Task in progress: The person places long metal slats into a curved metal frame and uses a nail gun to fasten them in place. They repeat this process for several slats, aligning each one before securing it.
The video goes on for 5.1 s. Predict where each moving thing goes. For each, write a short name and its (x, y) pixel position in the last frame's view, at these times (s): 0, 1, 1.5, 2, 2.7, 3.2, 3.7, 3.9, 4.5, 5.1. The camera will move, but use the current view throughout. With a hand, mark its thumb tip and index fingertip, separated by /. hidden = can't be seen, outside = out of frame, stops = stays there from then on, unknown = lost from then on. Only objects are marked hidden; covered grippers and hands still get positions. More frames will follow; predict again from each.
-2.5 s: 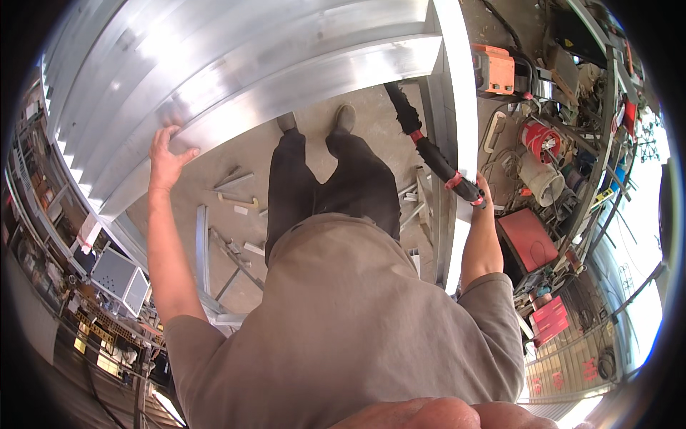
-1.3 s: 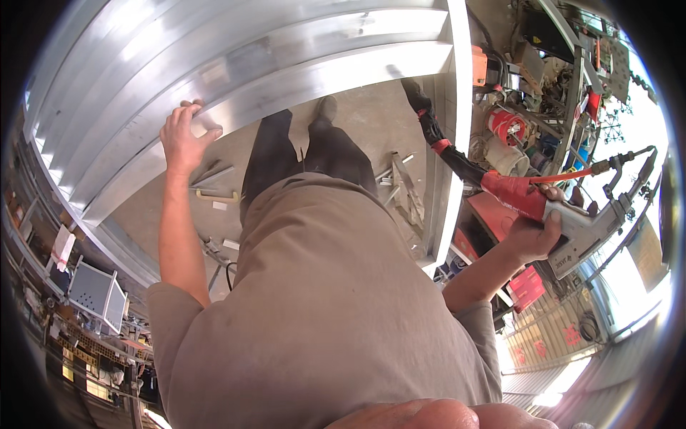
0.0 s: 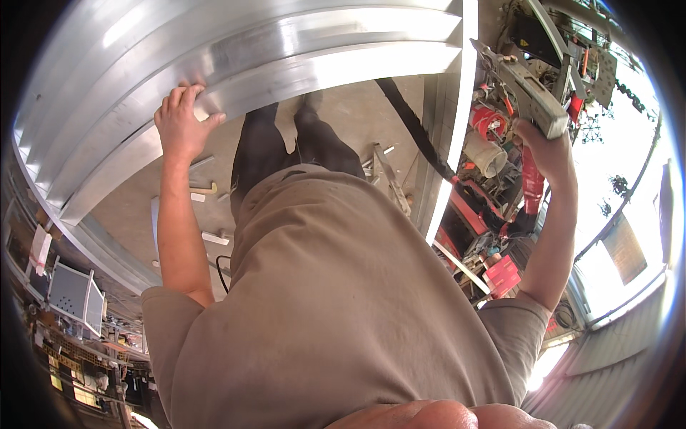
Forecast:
gray welding gun with red handle and black hose: (534, 102) (497, 45) (492, 40) (489, 38) (511, 45) (543, 123) (516, 46) (503, 32) (493, 29) (490, 25)
right hand: (517, 122)/(521, 111) (494, 69)/(496, 65) (491, 66)/(493, 66) (489, 65)/(491, 66) (510, 72)/(515, 76) (529, 133)/(529, 127) (510, 70)/(514, 74) (506, 60)/(508, 65) (498, 57)/(499, 58) (490, 50)/(494, 52)

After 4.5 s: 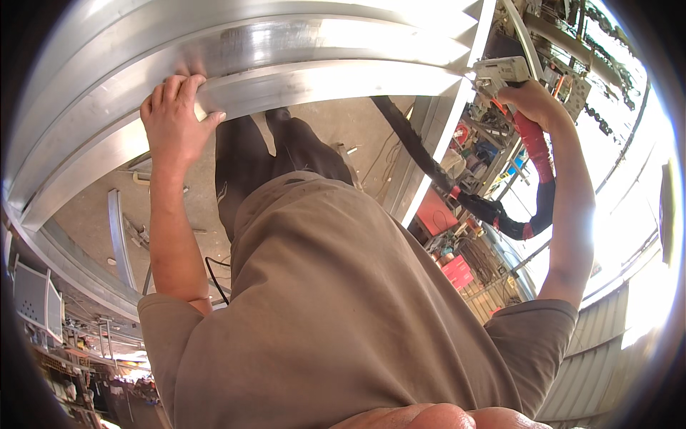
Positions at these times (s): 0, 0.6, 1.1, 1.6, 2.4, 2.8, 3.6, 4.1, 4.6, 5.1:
gray welding gun with red handle and black hose: (504, 73) (500, 68) (503, 68) (512, 175) (409, 180) (410, 198) hidden hidden hidden hidden
long aluminum slat: hidden hidden hidden hidden hidden hidden hidden (271, 158) (250, 251) (203, 211)
left hand: (212, 114)/(201, 77) (212, 113)/(201, 78) (214, 113)/(202, 79) (202, 93)/(190, 74) (217, 43)/(187, 29) unknown
right hand: (502, 99)/(501, 98) (496, 90)/(496, 90) (500, 93)/(502, 95) (498, 180)/(495, 176) (410, 169)/(406, 170) (412, 188)/(410, 189) (571, 127)/(576, 132) (528, 142)/(529, 121) (507, 165)/(518, 150) (495, 147)/(504, 136)

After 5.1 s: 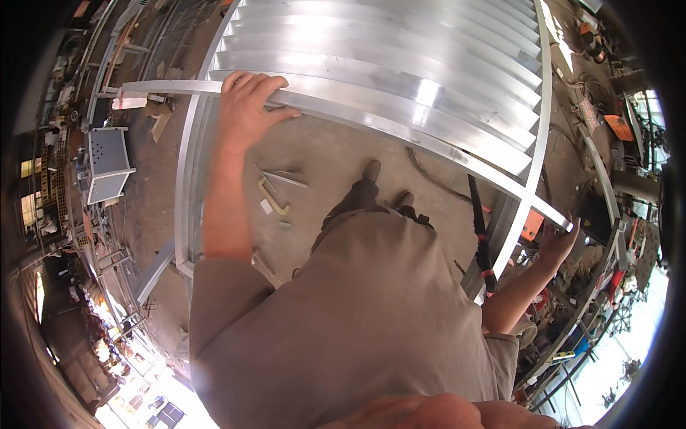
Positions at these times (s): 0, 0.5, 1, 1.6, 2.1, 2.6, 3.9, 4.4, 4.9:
long aluminum slat: (354, 118) (350, 107) (354, 138) (359, 139) (358, 134) (391, 124) outside (274, 3) (372, 53)
left hand: (290, 110)/(280, 83) (289, 98)/(277, 75) (281, 140)/(312, 86) (296, 126)/(304, 113) (300, 120)/(305, 108) (324, 113)/(316, 105) (288, 17)/(331, 8) (273, 29)/(317, 18) (353, 65)/(330, 62)
right hand: (560, 220)/(569, 214) (557, 211)/(569, 203) (562, 193)/(557, 208) (541, 209)/(535, 213) (546, 207)/(540, 212) (598, 199)/(589, 194) (432, 140)/(441, 123) (427, 143)/(435, 123) (510, 130)/(538, 111)

